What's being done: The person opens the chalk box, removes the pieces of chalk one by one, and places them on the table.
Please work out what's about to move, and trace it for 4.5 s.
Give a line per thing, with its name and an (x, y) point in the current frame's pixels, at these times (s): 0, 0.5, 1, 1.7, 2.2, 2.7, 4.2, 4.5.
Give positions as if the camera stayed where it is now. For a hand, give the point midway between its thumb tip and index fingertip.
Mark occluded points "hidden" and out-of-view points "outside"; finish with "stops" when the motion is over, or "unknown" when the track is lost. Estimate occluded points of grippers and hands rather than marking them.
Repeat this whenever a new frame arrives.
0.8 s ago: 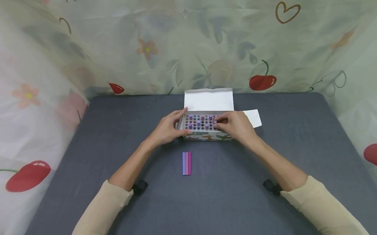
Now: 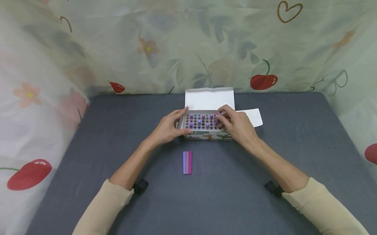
mauve chalk stick: (217, 119) (219, 117) (218, 124) (210, 143) (204, 152) (199, 157) (194, 163) (194, 163)
right hand: (215, 117) (218, 112) (216, 116) (208, 131) (203, 139) (199, 144) (197, 149) (197, 147)

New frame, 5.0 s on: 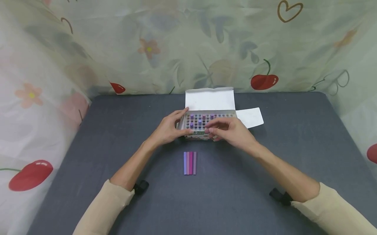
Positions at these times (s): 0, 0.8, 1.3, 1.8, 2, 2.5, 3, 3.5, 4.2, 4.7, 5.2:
purple chalk stick: (212, 117) (212, 117) (212, 117) (212, 117) (212, 116) (212, 117) (212, 114) (215, 111) (216, 116) (212, 129) (211, 140)
right hand: (207, 129) (217, 114) (214, 115) (209, 116) (209, 117) (209, 118) (209, 113) (213, 107) (216, 110) (214, 118) (212, 127)

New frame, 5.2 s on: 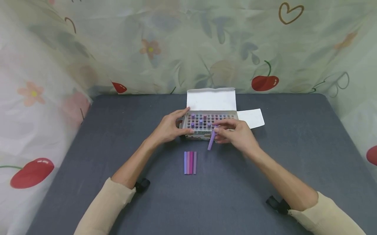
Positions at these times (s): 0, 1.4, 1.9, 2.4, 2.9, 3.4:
purple chalk stick: (212, 140) (202, 159) (200, 163) stops
right hand: (213, 127) (201, 146) (201, 150) (201, 150) (203, 147) (202, 141)

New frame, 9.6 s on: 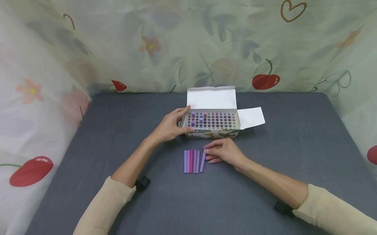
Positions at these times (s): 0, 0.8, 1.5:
right hand: (204, 148) (204, 149) (205, 139)

